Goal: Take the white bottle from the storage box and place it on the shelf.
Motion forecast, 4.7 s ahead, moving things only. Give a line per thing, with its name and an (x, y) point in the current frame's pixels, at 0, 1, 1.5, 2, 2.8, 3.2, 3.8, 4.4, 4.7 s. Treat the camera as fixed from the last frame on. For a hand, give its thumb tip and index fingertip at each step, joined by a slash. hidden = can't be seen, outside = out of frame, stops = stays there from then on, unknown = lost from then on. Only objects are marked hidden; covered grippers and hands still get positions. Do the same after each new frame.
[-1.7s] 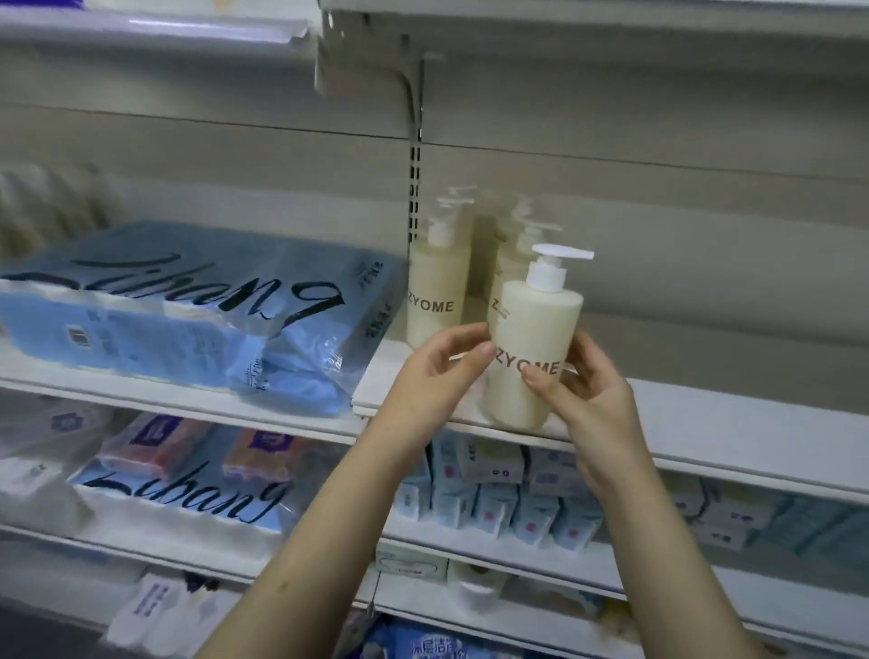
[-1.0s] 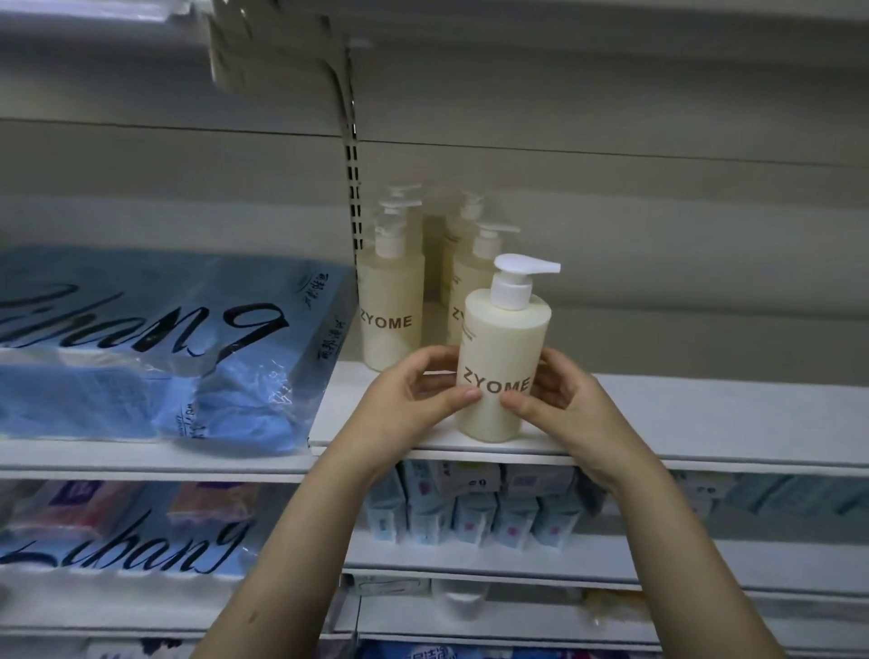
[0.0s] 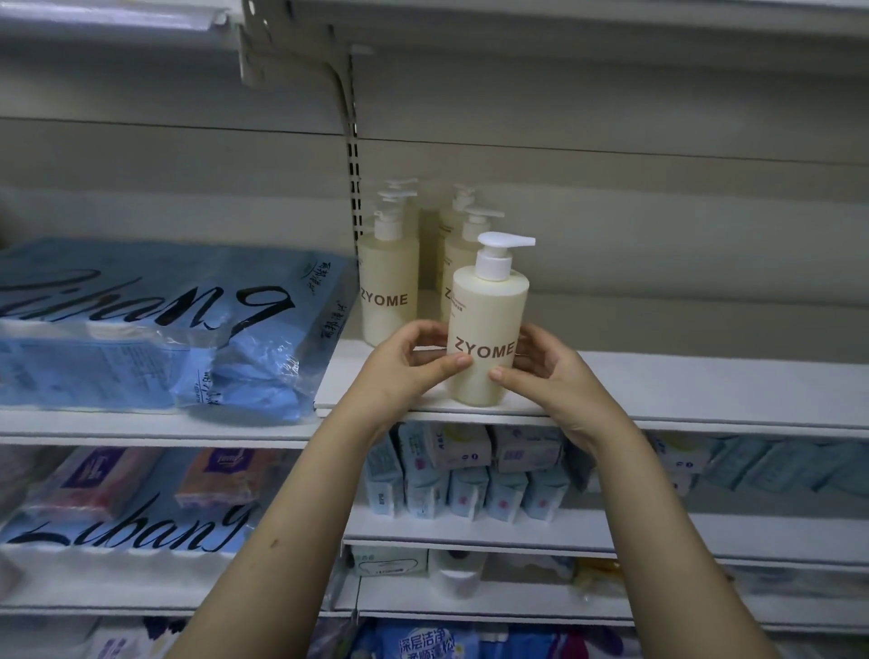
left hand: (476, 359)/(455, 333) outside unknown
right hand: (489, 374)/(499, 320) outside unknown

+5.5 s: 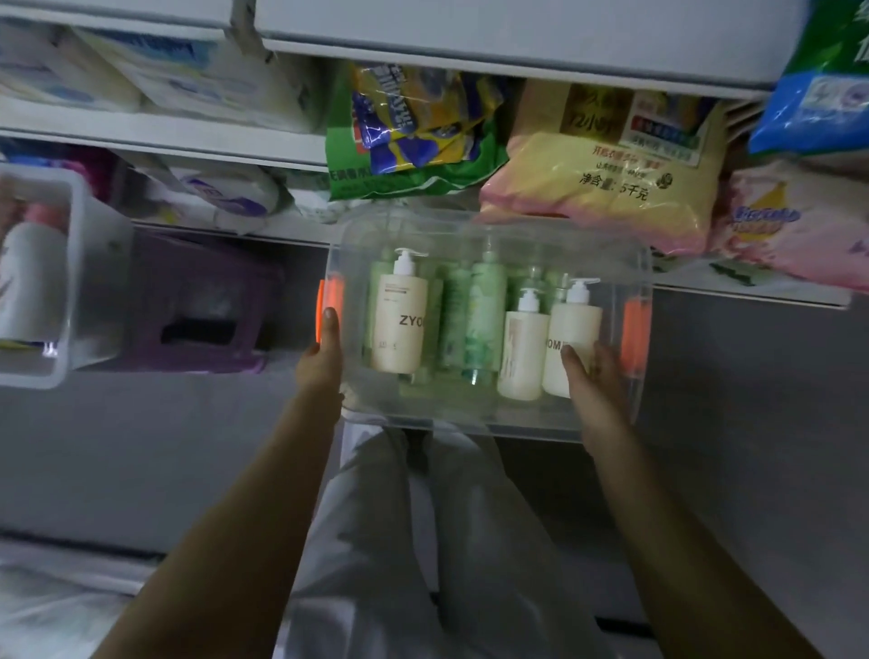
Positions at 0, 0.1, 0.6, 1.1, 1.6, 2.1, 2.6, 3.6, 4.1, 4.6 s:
white ZYOME pump bottle: (572, 347) (569, 348) (550, 354) (552, 353) (382, 409) outside hidden hidden hidden hidden
left hand: (325, 306)/(329, 343) (326, 307)/(330, 345) (326, 305)/(332, 343) (322, 308)/(336, 341) (255, 359)/(277, 369) outside unknown
right hand: (565, 340)/(582, 335) (565, 343)/(583, 335) (546, 348)/(551, 344) (543, 353)/(550, 344) (380, 411)/(380, 394) unknown

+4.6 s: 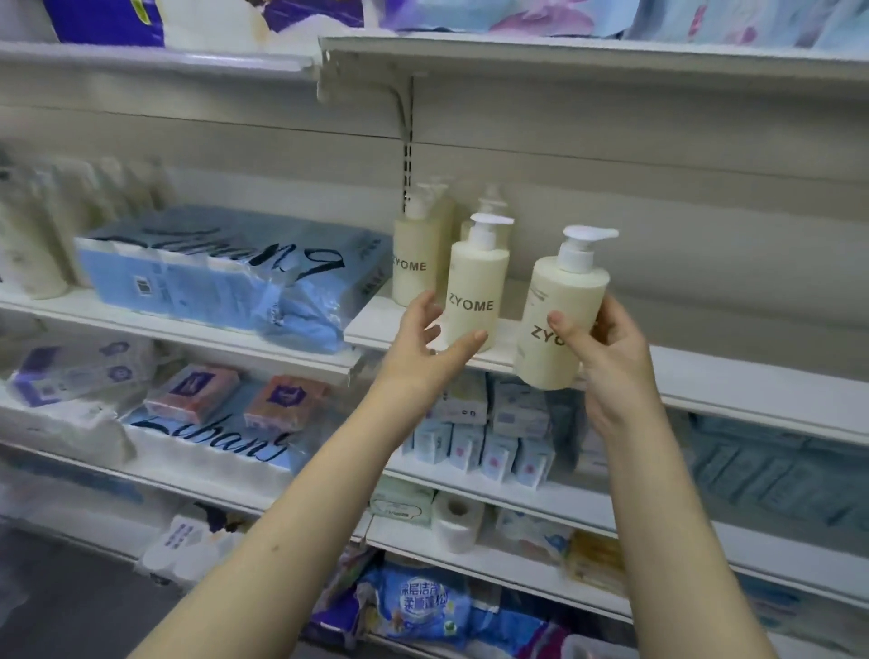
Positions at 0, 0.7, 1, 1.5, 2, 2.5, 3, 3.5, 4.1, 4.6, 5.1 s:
white ZYOME pump bottle: (559, 321) (529, 297) (531, 292) (535, 265) (536, 249) (538, 243) (538, 241) (518, 220) (518, 220) hidden hidden
left hand: (481, 328)/(435, 280) (485, 300)/(468, 263) (481, 305)/(466, 269) (478, 297)/(469, 274) (481, 298)/(472, 277) (477, 297)/(473, 277) (481, 299)/(471, 282) (476, 311)/(462, 270) (410, 394)/(431, 372) outside unknown
right hand: (550, 316)/(569, 280) (514, 309)/(544, 288) (519, 305)/(560, 278) (524, 277)/(548, 254) (523, 267)/(545, 245) (528, 270)/(553, 241) (518, 264)/(557, 245) (535, 312)/(556, 296) (472, 462)/(544, 435) unknown

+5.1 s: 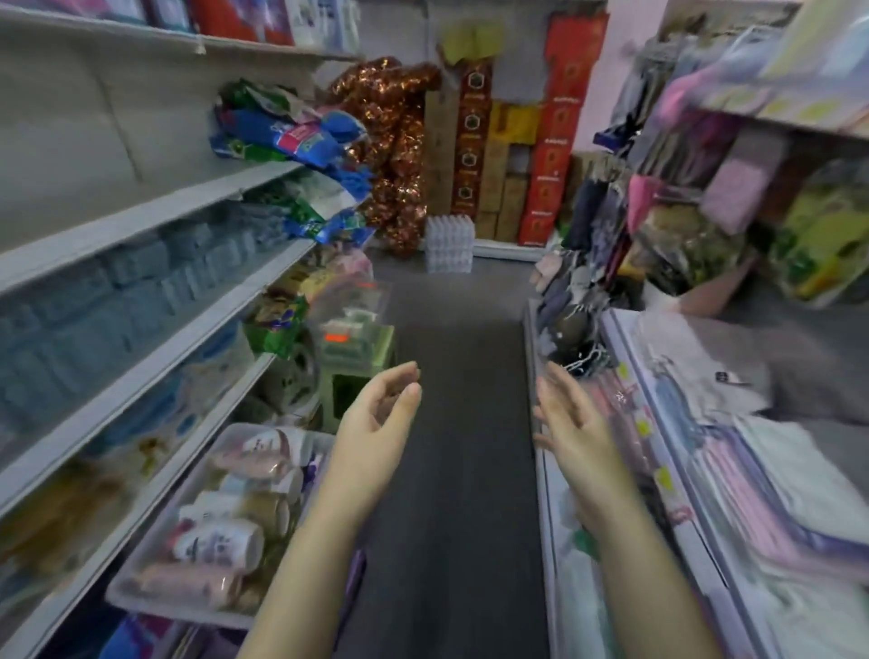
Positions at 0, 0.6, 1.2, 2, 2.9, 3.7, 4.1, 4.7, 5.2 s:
white ZYOME pump bottle: hidden (341, 325) (341, 325) (341, 325) (341, 325) (342, 324) (342, 324) (346, 311) (346, 242)
left hand: (414, 389)/(422, 369) (463, 299)/(469, 290) (376, 252)/(379, 250) (337, 269)/(340, 269) (319, 295)/(329, 307) (326, 329)/(335, 342) (328, 330)/(337, 340) (331, 327)/(334, 348) (354, 237)/(344, 257)
right hand: (539, 383)/(542, 358) (534, 307)/(536, 296) (449, 259)/(450, 257) (388, 250)/(387, 251) (342, 285)/(341, 293) (336, 322)/(336, 328) (336, 324)/(336, 328) (342, 311)/(341, 314) (338, 249)/(330, 249)

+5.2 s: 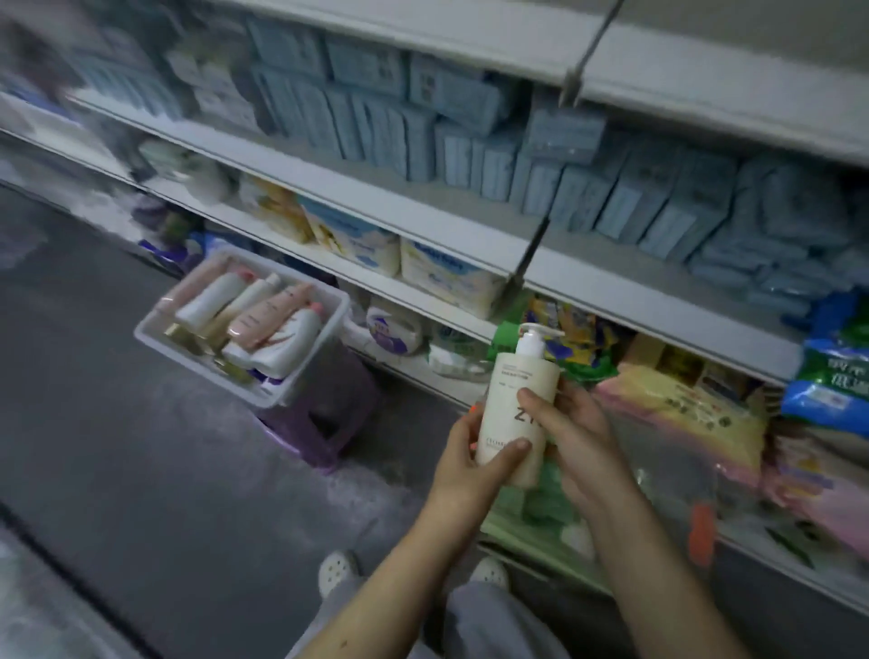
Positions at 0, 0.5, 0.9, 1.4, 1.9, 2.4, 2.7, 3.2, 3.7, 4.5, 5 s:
white ZYOME pump bottle: (517, 416) (81, 414) outside outside outside outside outside outside outside outside outside
left hand: (535, 445)/(504, 417) (80, 441)/(124, 402) outside outside outside outside outside outside outside outside outside
right hand: (518, 398)/(523, 378) (146, 365)/(149, 343) outside outside outside outside outside outside outside outside outside

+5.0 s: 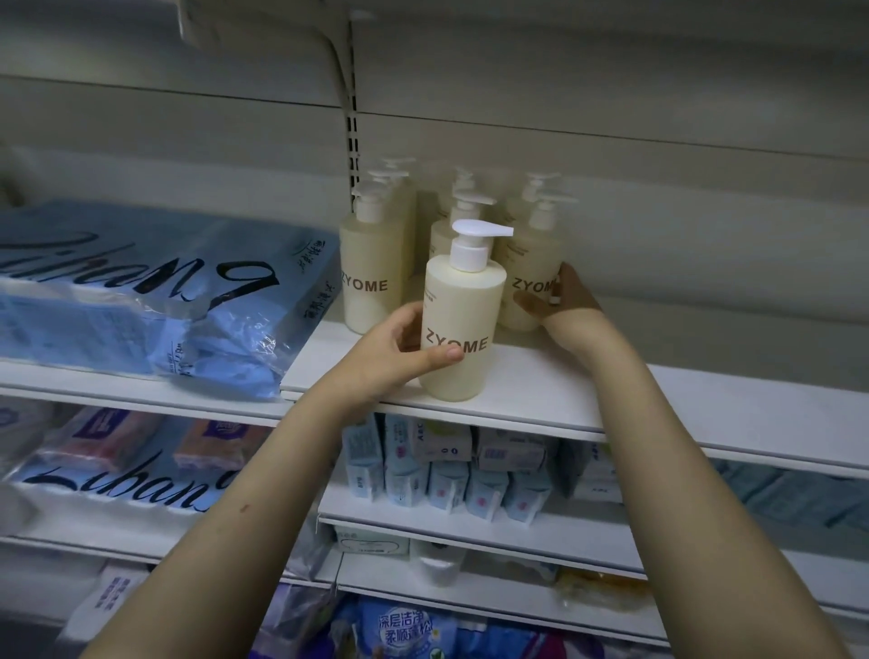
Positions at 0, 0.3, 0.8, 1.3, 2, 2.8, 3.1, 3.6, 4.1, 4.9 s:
white ZYOME pump bottle: (460, 325) (461, 323) (461, 325) (443, 328) (397, 355) hidden hidden hidden hidden hidden
white ZYOME pump bottle: (534, 276) (530, 267) (532, 266) (511, 271) (511, 271) hidden hidden hidden hidden hidden
left hand: (463, 357)/(450, 313) (460, 355)/(450, 311) (465, 355)/(451, 311) (457, 361)/(420, 293) (428, 636)/(453, 582) unknown
right hand: (515, 293)/(539, 265) (513, 282)/(539, 257) (509, 284)/(547, 257) (545, 335)/(584, 317) outside unknown

